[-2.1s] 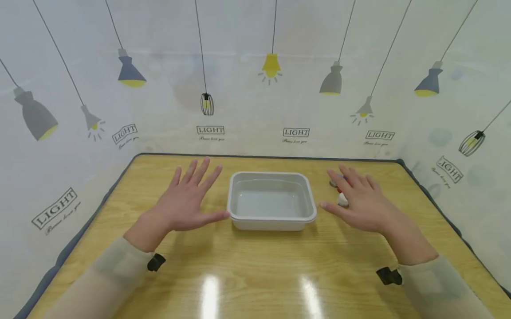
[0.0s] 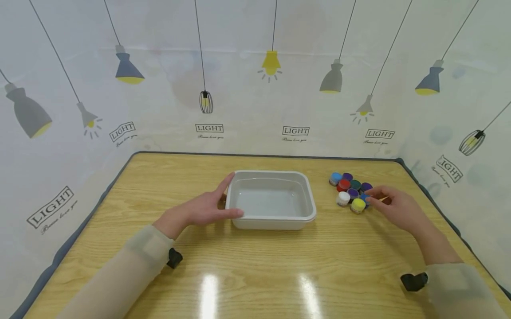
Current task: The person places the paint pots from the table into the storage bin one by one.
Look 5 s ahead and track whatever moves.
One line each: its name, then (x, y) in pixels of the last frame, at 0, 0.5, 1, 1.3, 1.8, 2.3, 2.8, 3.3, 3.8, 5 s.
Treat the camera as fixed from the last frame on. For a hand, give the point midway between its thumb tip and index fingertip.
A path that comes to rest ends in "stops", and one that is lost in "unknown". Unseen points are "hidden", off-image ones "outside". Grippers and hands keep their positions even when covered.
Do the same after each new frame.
yellow paint pot: (358, 206) (358, 206) (357, 209) (350, 205) (326, 187) (295, 176) (264, 179) (249, 192) (247, 197) (244, 193)
right hand: (360, 195) (353, 203) (350, 207) (344, 202) (322, 187) (294, 175) (262, 178) (249, 191) (248, 195) (250, 187)

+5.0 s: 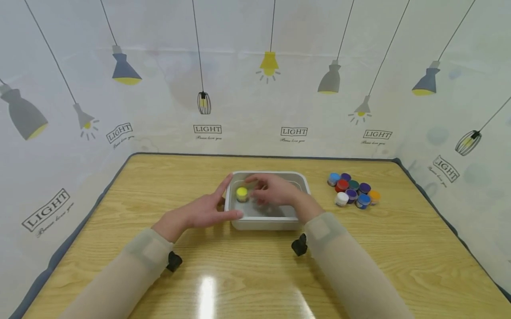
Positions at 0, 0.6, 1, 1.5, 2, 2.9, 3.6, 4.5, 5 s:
orange paint pot: (374, 197) (374, 197) (374, 197) (374, 197) (374, 197) (376, 197) (380, 198) (343, 190) (314, 190)
right hand: (249, 188) (279, 180) (307, 186) (345, 196) (371, 197) (369, 191) (371, 192) (339, 187) (312, 189)

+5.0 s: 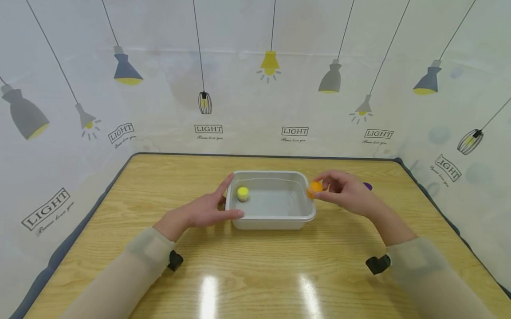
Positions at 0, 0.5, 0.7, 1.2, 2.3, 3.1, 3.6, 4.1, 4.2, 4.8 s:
orange paint pot: (315, 190) (285, 192) (274, 192) (255, 196) (247, 202) (243, 203) stops
right hand: (313, 189) (284, 191) (274, 191) (255, 194) (246, 199) (246, 199) (247, 197) (258, 185) (265, 183) (314, 183)

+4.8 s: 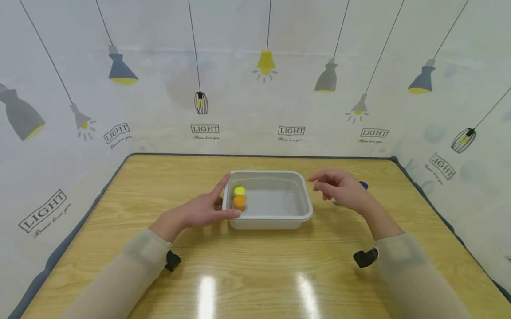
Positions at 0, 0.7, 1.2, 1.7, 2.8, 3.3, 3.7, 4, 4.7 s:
blue paint pot: (360, 200) (360, 200) (360, 200) (360, 199) (353, 195) (323, 191) (298, 191) (278, 197) (252, 203)
right hand: (310, 183) (353, 197) (356, 195) (354, 195) (348, 193) (320, 190) (297, 192) (278, 196) (251, 201)

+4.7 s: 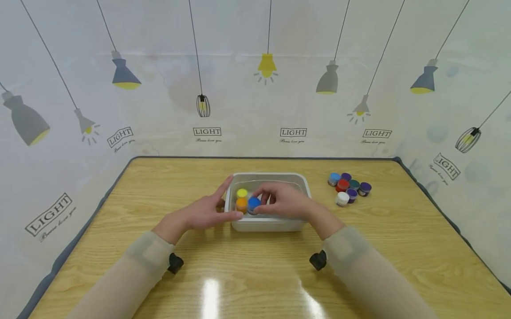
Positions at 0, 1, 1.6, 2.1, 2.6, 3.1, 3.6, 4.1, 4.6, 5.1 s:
blue paint pot: (254, 205) (241, 212) stops
right hand: (253, 203) (241, 210) (241, 211) (242, 204) (271, 187) (319, 186) (337, 193) (336, 196) (333, 200) (332, 195)

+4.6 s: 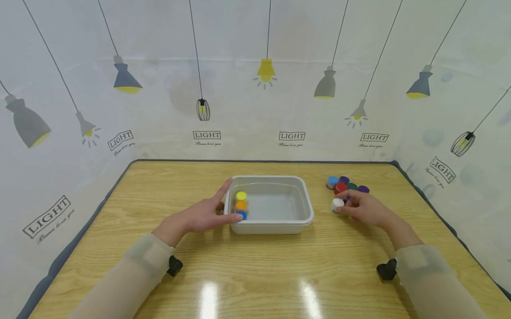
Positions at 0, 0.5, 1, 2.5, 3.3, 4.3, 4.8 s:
white paint pot: (337, 206) (335, 198) (319, 189) (252, 187) (254, 195) stops
right hand: (332, 202) (330, 197) (315, 188) (251, 187) (253, 193) (253, 195) (250, 190)

